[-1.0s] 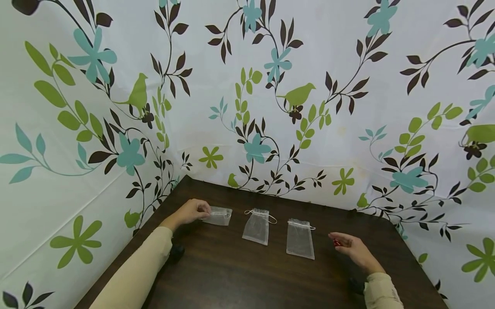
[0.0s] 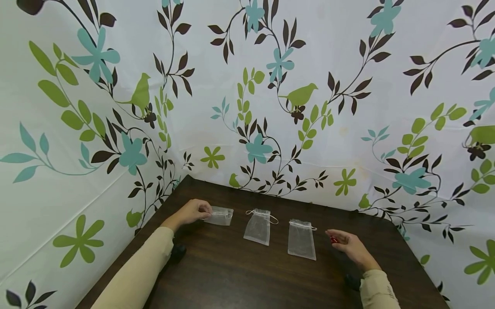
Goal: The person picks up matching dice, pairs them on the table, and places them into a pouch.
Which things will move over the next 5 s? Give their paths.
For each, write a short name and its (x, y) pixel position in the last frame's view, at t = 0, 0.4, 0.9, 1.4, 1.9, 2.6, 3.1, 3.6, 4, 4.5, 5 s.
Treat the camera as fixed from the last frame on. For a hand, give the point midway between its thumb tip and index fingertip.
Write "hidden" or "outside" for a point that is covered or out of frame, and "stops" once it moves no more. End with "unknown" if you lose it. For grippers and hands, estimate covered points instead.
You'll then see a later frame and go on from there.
pair of red dice: (333, 239) (332, 239) (330, 239) (329, 238) (329, 238) (325, 237) (322, 235) (319, 234) (317, 234) (314, 233) (311, 232)
right hand: (330, 241) (329, 240) (327, 240) (325, 240) (325, 239) (321, 237) (318, 236) (315, 236) (313, 235) (310, 234) (307, 233)

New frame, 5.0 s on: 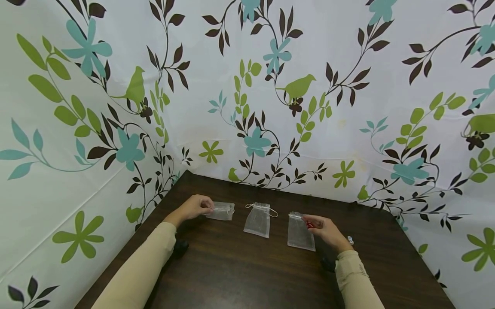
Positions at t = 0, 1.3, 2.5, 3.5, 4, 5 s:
pair of red dice: (310, 225) (304, 223) (298, 223) (292, 221) (290, 220) (284, 219)
right hand: (306, 226) (300, 224) (292, 223) (287, 222) (284, 222) (279, 220)

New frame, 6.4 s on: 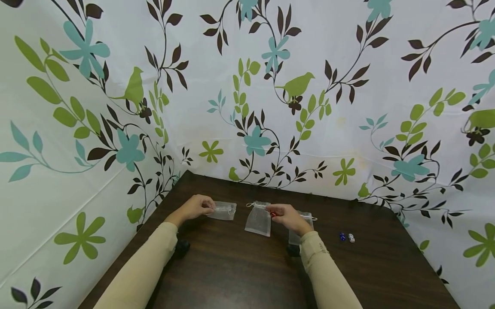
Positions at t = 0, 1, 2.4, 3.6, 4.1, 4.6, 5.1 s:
pair of red dice: (274, 215) (267, 213) (256, 211) (243, 207) (237, 205) (230, 204) (227, 204)
right hand: (267, 216) (261, 215) (250, 213) (236, 209) (229, 206) (223, 206) (220, 207)

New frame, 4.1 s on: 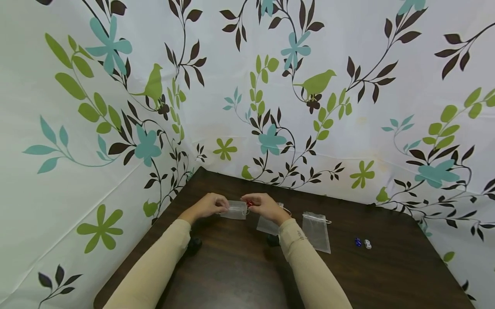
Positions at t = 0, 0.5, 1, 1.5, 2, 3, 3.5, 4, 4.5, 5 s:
pair of red dice: (250, 204) (243, 203) (240, 203) (239, 203) (237, 203) (236, 218) (234, 220) (232, 217) (233, 212) (229, 213)
left hand: (225, 213) (225, 213) (225, 213) (225, 213) (226, 212) (225, 212) (225, 212) (224, 209) (225, 203) (224, 194)
right hand: (242, 205) (236, 204) (233, 206) (232, 205) (231, 205) (229, 207) (232, 210) (236, 210) (242, 206) (241, 197)

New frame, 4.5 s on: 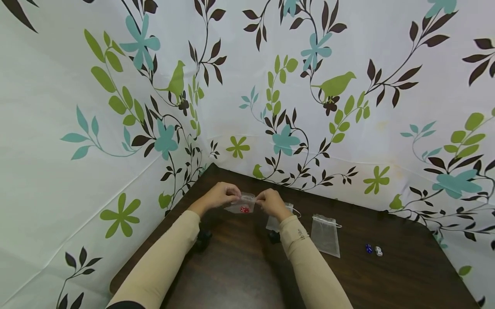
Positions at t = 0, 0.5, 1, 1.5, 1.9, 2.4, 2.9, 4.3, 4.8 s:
pair of red dice: (244, 209) (240, 210) (242, 217) (241, 217) (242, 219) (242, 219) (242, 218) stops
left hand: (237, 200) (237, 191) (234, 190) (232, 189) (230, 191) (227, 191) (224, 191) (234, 184) (261, 192)
right hand: (253, 204) (253, 195) (253, 195) (254, 196) (257, 198) (257, 199) (259, 200) (272, 195) (291, 201)

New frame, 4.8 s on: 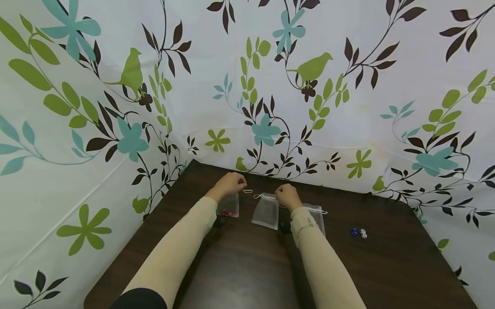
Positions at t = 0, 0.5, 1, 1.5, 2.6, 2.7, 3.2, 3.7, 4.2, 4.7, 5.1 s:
sheer white drawstring pouch: (266, 212) (266, 212) (266, 212) (267, 212) (266, 212) (267, 212) (266, 209) (267, 202) stops
left hand: (243, 187) (250, 200) (257, 209) (256, 205) (259, 209) (258, 209) (258, 205) (259, 198) (260, 195) (259, 202) (259, 205)
right hand: (275, 194) (282, 207) (279, 214) (277, 213) (276, 212) (276, 212) (275, 210) (276, 202) (276, 203) (275, 207) (275, 209)

